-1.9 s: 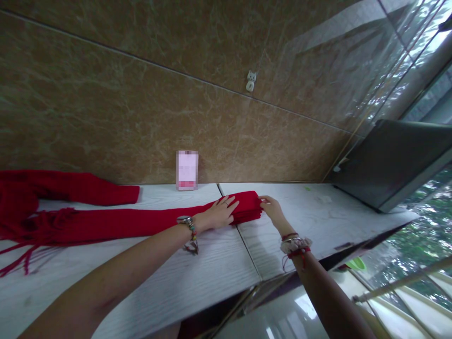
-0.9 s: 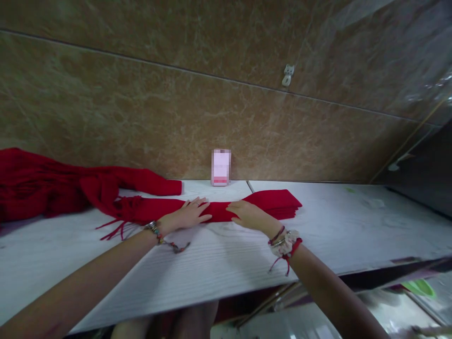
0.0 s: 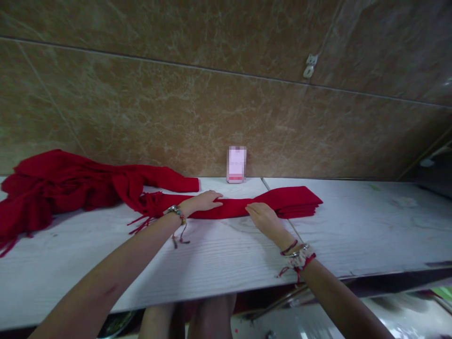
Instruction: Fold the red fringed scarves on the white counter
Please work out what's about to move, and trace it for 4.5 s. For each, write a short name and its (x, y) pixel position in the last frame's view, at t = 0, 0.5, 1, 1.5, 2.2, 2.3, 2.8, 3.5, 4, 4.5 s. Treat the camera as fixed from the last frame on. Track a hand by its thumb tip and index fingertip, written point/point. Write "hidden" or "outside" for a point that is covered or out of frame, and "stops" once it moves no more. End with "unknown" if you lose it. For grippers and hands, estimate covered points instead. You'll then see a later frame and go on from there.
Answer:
red fringed scarf: (233, 208) (242, 202) (259, 188) (292, 196) (290, 200) (290, 201) (278, 198) (276, 196) (276, 203) (275, 202)
left hand: (222, 205)/(224, 200) (243, 195)/(245, 194) (269, 172)/(270, 170) (287, 208)/(285, 182) (269, 204)/(288, 198) (268, 207)/(288, 198) (256, 205)/(255, 199) (253, 204)/(253, 201) (265, 210)/(263, 198) (261, 213)/(262, 204)
right hand: (252, 212)/(245, 211) (254, 207)/(247, 203) (275, 187)/(262, 181) (319, 182)/(313, 177) (322, 198)/(320, 197) (322, 198)/(320, 198) (276, 208)/(269, 201) (266, 209)/(263, 210) (293, 214)/(290, 193) (298, 195)/(300, 188)

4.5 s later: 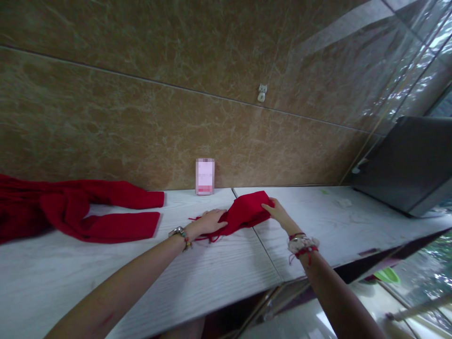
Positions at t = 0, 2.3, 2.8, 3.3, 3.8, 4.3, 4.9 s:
red fringed scarf: (241, 212) (193, 208) (171, 225) (169, 209) (168, 231) (160, 231) (162, 231)
left hand: (227, 224)/(228, 215) (173, 203)/(188, 196) (114, 243)/(144, 232) (124, 229)/(143, 216) (120, 250)/(134, 235) (125, 250)/(135, 215) (128, 245)/(138, 221)
right hand: (261, 203)/(264, 197) (238, 231)/(235, 221) (230, 233)/(221, 217) (245, 217)/(234, 211) (259, 222)/(242, 219) (183, 229)/(175, 220) (196, 248)/(183, 228)

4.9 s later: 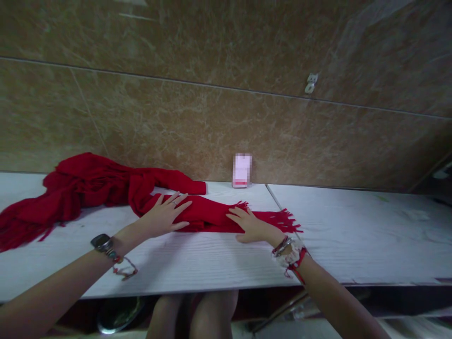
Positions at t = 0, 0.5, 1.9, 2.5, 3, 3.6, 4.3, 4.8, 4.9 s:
red fringed scarf: (209, 214) (205, 213) (226, 218) (222, 215) stops
left hand: (186, 220)/(191, 203) (181, 216)/(190, 206) (210, 226)/(225, 224) (239, 228)/(240, 225) (239, 227)/(242, 222) (234, 223)/(242, 221) (235, 226)/(243, 222) (233, 223)/(240, 225) (234, 224)/(240, 226)
right hand: (237, 233)/(225, 214) (218, 220)/(213, 218) (273, 224)/(261, 218) (275, 225)/(263, 220) (272, 229)/(266, 222) (268, 226)/(263, 221) (272, 218)/(268, 221) (278, 219)/(272, 224) (278, 221)/(273, 225)

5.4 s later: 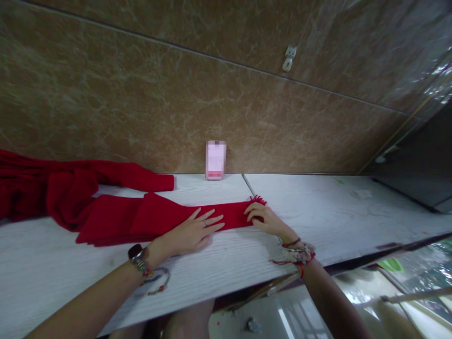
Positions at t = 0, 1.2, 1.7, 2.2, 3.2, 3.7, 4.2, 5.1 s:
right hand: (253, 219)/(248, 225) (263, 204)/(253, 200) (267, 199)/(262, 202) (258, 203)/(255, 203) (242, 217)/(241, 200) (254, 211)/(251, 199) unknown

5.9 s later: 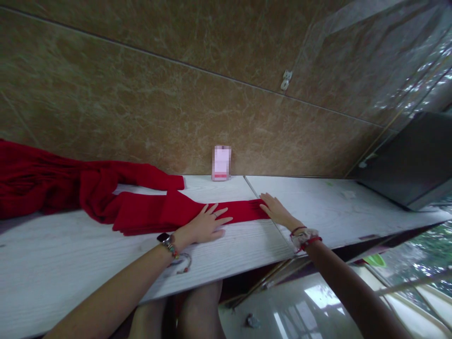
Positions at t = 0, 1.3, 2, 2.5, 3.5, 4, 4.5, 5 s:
left hand: (223, 233)/(231, 220) (223, 232)/(231, 219) (223, 232)/(231, 222) (223, 222)/(224, 218) (217, 214)/(221, 215) (217, 215)/(220, 217) (223, 231)/(233, 224) (228, 237)/(234, 223)
right hand: (258, 207)/(256, 199) (264, 205)/(260, 199) (243, 207)/(237, 200) (248, 218)/(241, 212) (244, 211)/(241, 214) (254, 213)/(248, 216) (246, 212)/(241, 208) (255, 207)/(248, 200)

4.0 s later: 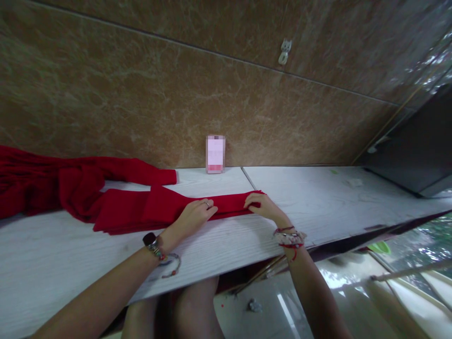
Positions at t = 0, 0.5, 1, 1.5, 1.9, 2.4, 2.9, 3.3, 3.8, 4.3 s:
red fringed scarf: (194, 203) (194, 205) (195, 205) (194, 204) (195, 206) (199, 208) (187, 209) (206, 205) (208, 204) (211, 204)
left hand: (210, 210)/(214, 213) (216, 227)/(227, 219) (221, 233)/(228, 219) unknown
right hand: (250, 207)/(243, 211) (240, 206)/(236, 202) (252, 200)/(245, 193) (249, 200)/(242, 194) (246, 195)/(240, 188) (233, 203)/(228, 197) (240, 204)/(234, 198) (238, 195)/(233, 184) (200, 205)/(198, 184) (203, 202)/(199, 185)

